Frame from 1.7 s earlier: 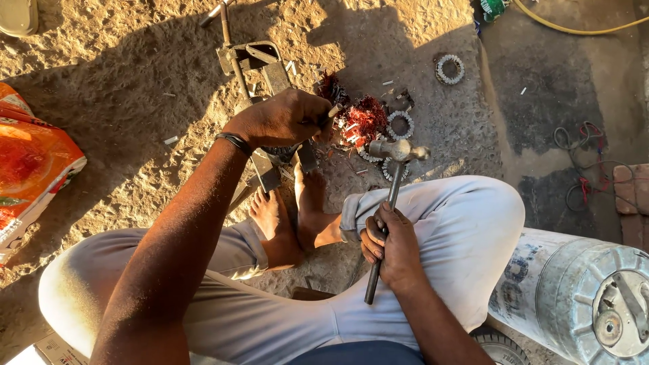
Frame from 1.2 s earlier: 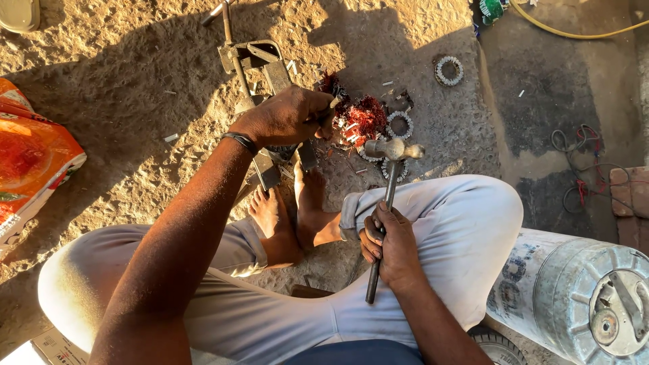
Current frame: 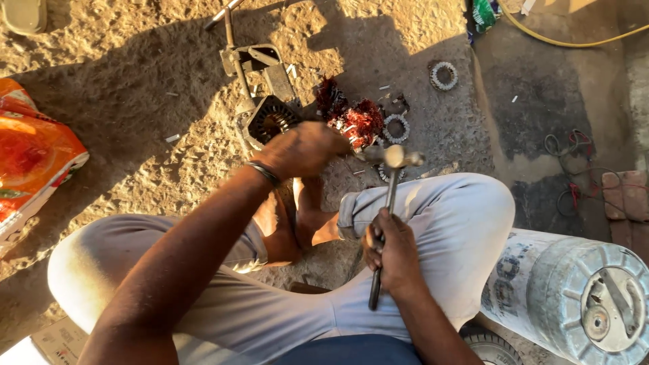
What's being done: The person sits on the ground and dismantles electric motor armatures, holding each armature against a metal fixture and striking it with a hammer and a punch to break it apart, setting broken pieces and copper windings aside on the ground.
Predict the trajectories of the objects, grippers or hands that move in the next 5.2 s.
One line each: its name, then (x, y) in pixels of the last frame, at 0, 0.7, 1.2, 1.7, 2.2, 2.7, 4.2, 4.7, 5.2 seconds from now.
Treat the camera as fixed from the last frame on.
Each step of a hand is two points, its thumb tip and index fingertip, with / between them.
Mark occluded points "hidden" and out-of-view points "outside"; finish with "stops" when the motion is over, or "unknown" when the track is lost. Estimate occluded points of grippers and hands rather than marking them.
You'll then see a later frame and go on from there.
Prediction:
ball-peen hammer: (390, 203) (385, 202) (398, 202) (375, 196) (389, 200) (387, 206) (374, 210) (396, 199) (396, 189)
thin metal punch: (345, 150) (317, 123) (329, 138) (329, 140) (293, 78) (214, 137) (299, 99) (332, 122) (335, 126)
left hand: (335, 138)/(352, 145) (316, 135)/(310, 133) (315, 135)/(319, 143) (318, 144)/(333, 143) (296, 94)/(301, 94) (269, 146)/(267, 142) (310, 102)/(306, 107) (335, 130)/(327, 130) (331, 135)/(321, 133)
right hand: (387, 212)/(379, 234) (383, 209)/(376, 233) (398, 213)/(394, 233) (393, 216)/(383, 229) (384, 205)/(378, 228) (390, 209)/(383, 234) (375, 211)/(371, 234) (394, 214)/(392, 234) (392, 201)/(388, 218)

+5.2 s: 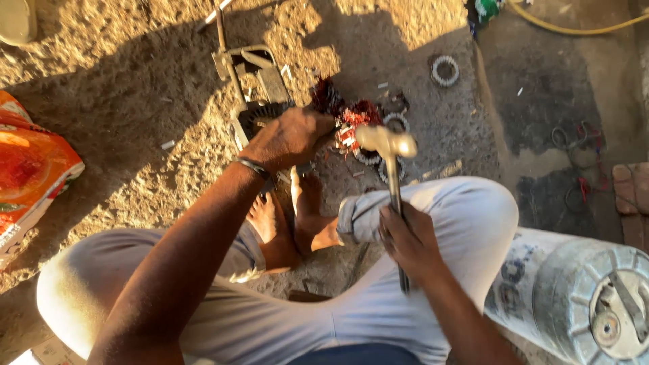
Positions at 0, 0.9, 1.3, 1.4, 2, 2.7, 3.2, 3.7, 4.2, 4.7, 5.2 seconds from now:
ball-peen hammer: (394, 193) (413, 194) (548, 197) (381, 177) (396, 197) (377, 201) (382, 201) (379, 206) (391, 208) (380, 204) (378, 209)
thin metal punch: (331, 129) (325, 126) (326, 129) (325, 129) (315, 97) (323, 109) (288, 91) (195, 153) (230, 161) (282, 67) (282, 86)
left hand: (327, 138)/(317, 136) (328, 134)/(321, 134) (330, 137)/(317, 138) (330, 139)/(320, 139) (329, 112)/(328, 120) (325, 125)/(323, 121) (289, 95)/(289, 99) (256, 151)/(254, 149) (278, 142)/(269, 133) (289, 79)/(290, 79) (295, 92)/(291, 88)
right hand: (390, 206)/(387, 223) (411, 207)/(408, 228) (439, 195)/(428, 212) (388, 199)/(387, 217) (390, 202)/(389, 223) (372, 206)/(369, 227) (375, 204)/(374, 225) (375, 205)/(376, 228) (385, 204)/(383, 226) (374, 204)/(373, 225) (372, 205)/(373, 225)

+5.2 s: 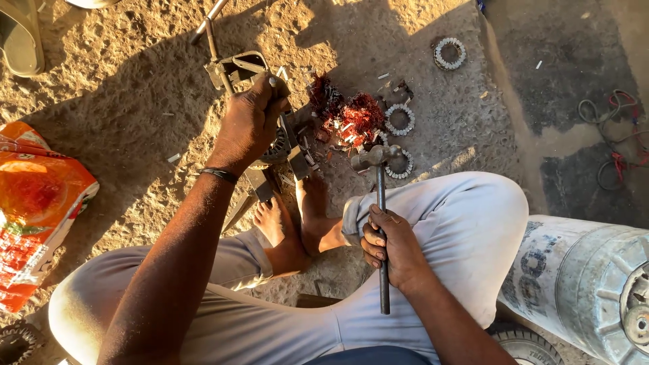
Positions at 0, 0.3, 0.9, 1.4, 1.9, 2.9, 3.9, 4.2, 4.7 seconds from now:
ball-peen hammer: (381, 210) (381, 210) (393, 198) (379, 138) (405, 149) (392, 152) (397, 147) (478, 83) (405, 122)
thin metal punch: (271, 93) (286, 102) (298, 97) (313, 91) (316, 90) (299, 90) (314, 94) stops
left hand: (284, 99)/(280, 94) (294, 103)/(291, 107) (302, 102)/(302, 103) (317, 102)/(320, 100) (311, 102)/(311, 104) (302, 96)/(301, 91) (305, 107)/(308, 104) (305, 110)/(306, 106) (303, 106)/(302, 109)
right hand: (374, 206)/(377, 227) (374, 207)/(379, 228) (389, 204)/(392, 219) (382, 149)/(389, 172) (400, 153)/(398, 176) (387, 156)/(386, 178) (390, 153)/(390, 174) (471, 98)/(457, 133) (399, 126)/(403, 147)

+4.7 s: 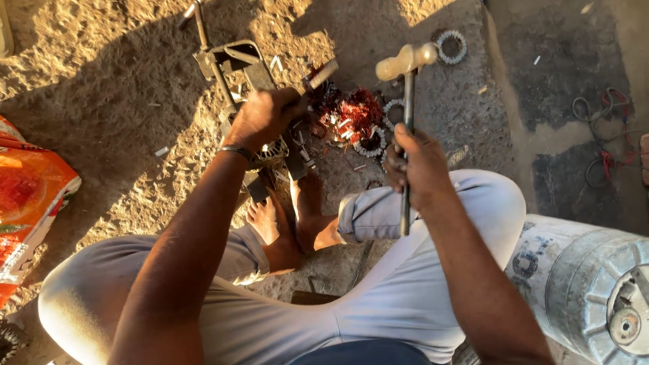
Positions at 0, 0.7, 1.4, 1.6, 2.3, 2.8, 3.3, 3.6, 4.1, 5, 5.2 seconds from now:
ball-peen hammer: (408, 124) (411, 120) (401, 119) (447, 88) (417, 119) (423, 117) (446, 106) (386, 124) (422, 114) (435, 116) (403, 137)
thin metal punch: (308, 87) (307, 90) (315, 99) (316, 102) (310, 93) (321, 103) (317, 102) (317, 108) (313, 86) (324, 108) (323, 107)
left hand: (299, 101)/(299, 104) (299, 108)/(303, 104) (304, 115)/(308, 107) (305, 114)/(307, 106) (303, 111)/(306, 107) (309, 118)/(312, 111) (307, 119)/(309, 112) (307, 119)/(311, 114) (306, 108)/(305, 111) (310, 125)/(314, 114) (309, 123)/(312, 118)
right hand: (401, 128)/(404, 149) (402, 126)/(403, 149) (397, 122)/(397, 144) (421, 106)/(417, 134) (410, 121)/(410, 144) (423, 117)/(420, 143) (446, 105)/(440, 137) (384, 135)/(393, 151) (411, 121)/(412, 144) (432, 121)/(423, 144) (393, 142)/(399, 158)

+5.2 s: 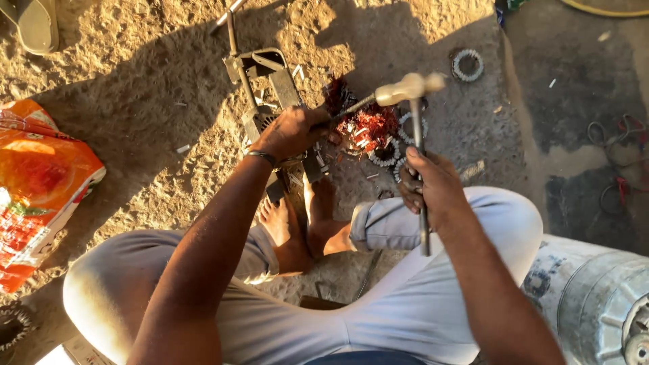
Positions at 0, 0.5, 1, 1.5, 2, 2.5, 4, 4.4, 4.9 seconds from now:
ball-peen hammer: (419, 146) (435, 133) (432, 137) (428, 139) (430, 144) (420, 142) (403, 159) (405, 149) (390, 153)
thin metal punch: (342, 115) (336, 109) (270, 107) (253, 114) (267, 99) (293, 117) (311, 110) (312, 121) (319, 114)
left hand: (327, 129)/(331, 124) (332, 124)/(337, 120) (291, 162)/(279, 116) (297, 156)/(254, 98) (285, 110)/(286, 111) (300, 124)/(295, 126) (307, 121)/(306, 121) (313, 127)/(306, 133) (316, 125)/(317, 119)
right hand: (409, 150)/(414, 166) (426, 136)/(427, 157) (420, 139)/(422, 158) (415, 141)/(417, 161) (418, 142)/(420, 156) (408, 143)/(409, 156) (395, 163)/(397, 184) (398, 156)/(397, 177) (383, 160)/(384, 179)

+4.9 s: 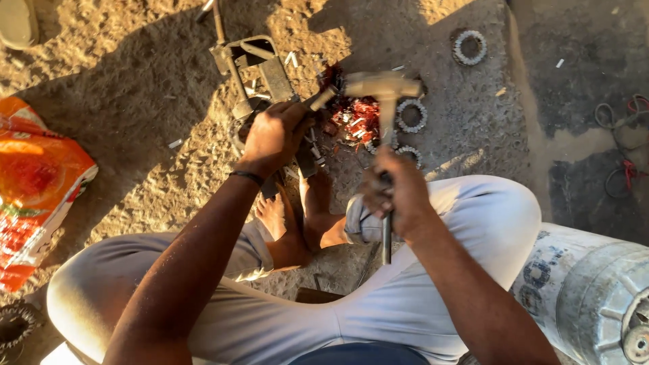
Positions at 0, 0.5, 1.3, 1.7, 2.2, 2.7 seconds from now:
ball-peen hammer: (386, 147) (393, 145) (532, 88) (473, 75) (401, 145) (400, 143)
thin metal punch: (312, 105) (282, 82) (309, 99) (310, 96) (305, 104) (297, 87)
left hand: (309, 118)/(311, 111) (286, 84)/(284, 84) (301, 112)/(304, 103) (299, 106)/(302, 95) (306, 103)/(302, 104) (303, 106)/(297, 103)
right hand: (379, 154)/(380, 173) (387, 155)/(389, 175) (472, 131)/(455, 147) (450, 106)/(448, 133) (390, 151)/(393, 166) (392, 149)/(394, 168)

